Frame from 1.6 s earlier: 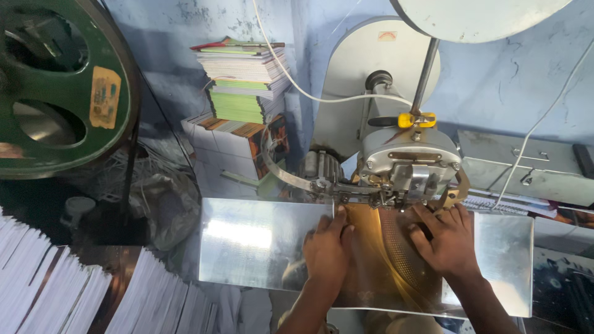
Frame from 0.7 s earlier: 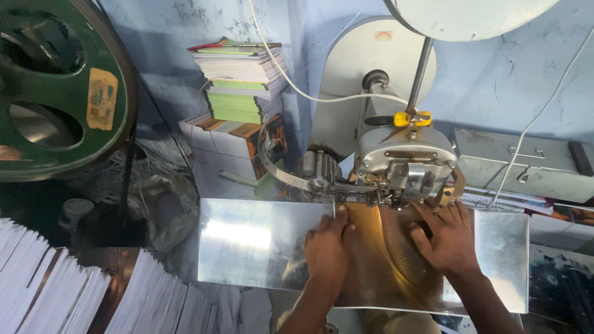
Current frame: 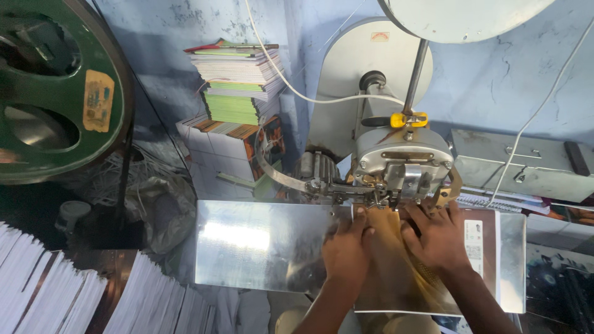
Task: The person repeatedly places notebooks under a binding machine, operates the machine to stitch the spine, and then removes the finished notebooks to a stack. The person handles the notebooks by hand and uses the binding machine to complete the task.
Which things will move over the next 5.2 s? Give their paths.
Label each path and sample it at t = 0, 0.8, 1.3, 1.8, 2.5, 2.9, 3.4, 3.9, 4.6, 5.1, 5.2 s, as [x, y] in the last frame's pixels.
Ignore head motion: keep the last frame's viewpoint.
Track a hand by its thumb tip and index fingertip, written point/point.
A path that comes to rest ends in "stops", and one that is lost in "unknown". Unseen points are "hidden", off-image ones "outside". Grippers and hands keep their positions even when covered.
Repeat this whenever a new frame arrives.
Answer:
brown glossy noteX notebook: [425, 261] [437, 260] [439, 262] [441, 262] [444, 264] [450, 264] [468, 261] [486, 256] [538, 237] [574, 176] [573, 184]
left hand: [371, 231]/[363, 211] [382, 238]/[372, 214] [383, 240]/[373, 216] [384, 242]/[376, 212] [385, 245]/[377, 215] [395, 251]/[380, 215] [400, 261]/[380, 222] [400, 264]/[382, 225] stops
right hand: [405, 227]/[409, 201] [406, 228]/[410, 202] [409, 229]/[412, 205] [411, 229]/[412, 203] [441, 245]/[443, 207] [463, 247]/[452, 205] [486, 231]/[479, 215] [504, 222]/[499, 207] outside outside outside

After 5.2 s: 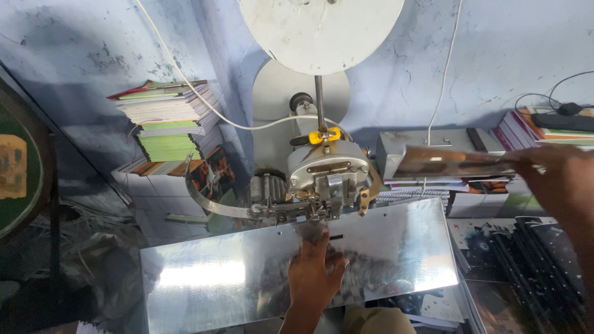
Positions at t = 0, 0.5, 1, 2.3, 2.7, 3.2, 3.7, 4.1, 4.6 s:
brown glossy noteX notebook: [464, 163] [443, 199] [451, 204] [445, 208] stops
left hand: [345, 264]/[326, 231] [344, 263]/[325, 231] [342, 263]/[325, 231] [393, 229]/[396, 229] [402, 218]/[405, 231] stops
right hand: [509, 159]/[506, 155] [461, 209]/[460, 204] [436, 229]/[429, 213] [409, 232]/[418, 217] [411, 230]/[418, 220] [406, 242]/[415, 213] [419, 250]/[425, 230] [444, 252]/[442, 239] [469, 251]/[485, 237]

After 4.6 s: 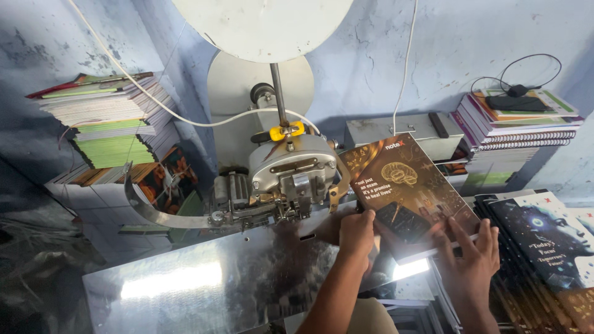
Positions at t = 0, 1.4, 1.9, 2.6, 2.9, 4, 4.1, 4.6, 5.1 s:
brown glossy noteX notebook: [413, 194] [414, 196] [446, 200] [479, 221] [476, 233] [421, 254] [418, 253] [410, 291] [410, 291]
left hand: [371, 211]/[379, 224] [370, 215]/[377, 228] [374, 213]/[378, 221] [375, 217]/[378, 225] [375, 218]/[378, 225] stops
right hand: [437, 238]/[450, 222] [443, 245]/[436, 237] [474, 251]/[469, 245] [505, 272]/[501, 270] [497, 280]/[492, 278] [438, 275]/[433, 274] [436, 273]/[432, 271] [420, 311]/[414, 292] [457, 268]/[446, 272]

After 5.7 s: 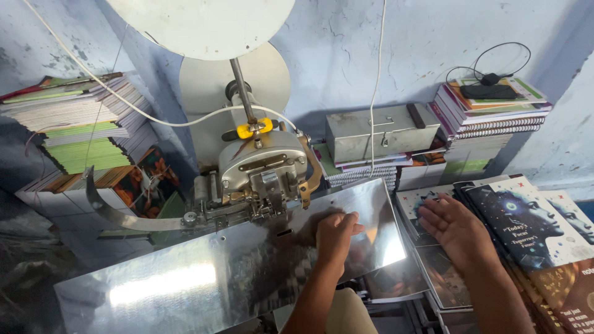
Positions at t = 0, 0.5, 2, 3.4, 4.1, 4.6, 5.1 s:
left hand: [354, 215]/[358, 223] [355, 215]/[359, 224] [270, 264]/[257, 244] [220, 287]/[184, 253] [205, 293]/[181, 256] [177, 306]/[160, 279] outside
right hand: [453, 201]/[441, 197] [402, 202]/[396, 189] [343, 201]/[356, 186] [277, 252]/[265, 237] [220, 267]/[204, 247] [192, 271]/[178, 240] [188, 273]/[182, 236]

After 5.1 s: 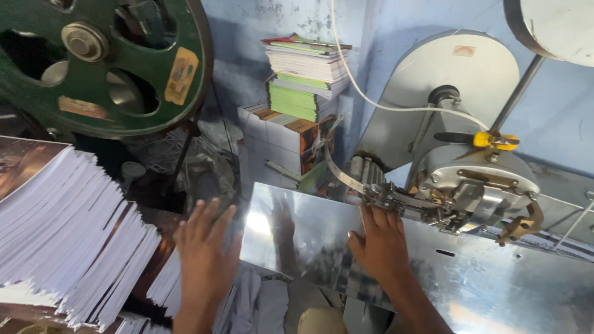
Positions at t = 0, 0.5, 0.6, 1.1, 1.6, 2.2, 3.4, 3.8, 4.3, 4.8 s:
brown glossy noteX notebook: [17, 163] [17, 163] [17, 163] [17, 163] outside outside outside outside outside [52, 228]
left hand: [240, 235]/[231, 208] [106, 220]/[84, 202] [81, 226]/[58, 206] [1, 251]/outside [12, 246]/outside [10, 250]/[9, 242] [39, 256]/[49, 230] [50, 268]/[58, 245] [68, 286]/[79, 251] [130, 290]/[127, 258]
right hand: [351, 235]/[363, 202] [351, 236]/[364, 204] [350, 236]/[363, 203] [351, 235]/[364, 203] [352, 235]/[365, 203] [350, 236]/[364, 203] [286, 244]/[293, 222] [186, 245]/[198, 223] [119, 229]/[113, 234] [179, 236]/[177, 226]

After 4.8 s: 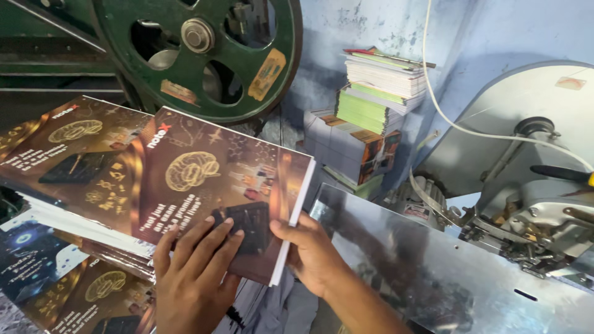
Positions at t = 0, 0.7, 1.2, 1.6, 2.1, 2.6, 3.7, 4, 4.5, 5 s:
brown glossy noteX notebook: [219, 193] [318, 226] [373, 247] [401, 262] [417, 273] [414, 284] [372, 269] [347, 251] [323, 249] [323, 230]
left hand: [233, 263]/[238, 233] [297, 259]/[289, 237] [372, 213]/[369, 170] [394, 225]/[405, 196] [411, 239]/[422, 227] [373, 221]/[354, 208] [303, 270]/[307, 259] [291, 266]/[294, 251] [248, 263]/[249, 243] [212, 236]/[243, 228]
right hand: [275, 222]/[269, 213] [378, 257]/[364, 240] [428, 277]/[415, 253] [460, 296]/[440, 265] [470, 306]/[460, 280] [474, 318]/[460, 288] [459, 294]/[452, 261] outside/[436, 286] [400, 322]/[384, 310] [386, 296]/[374, 288]

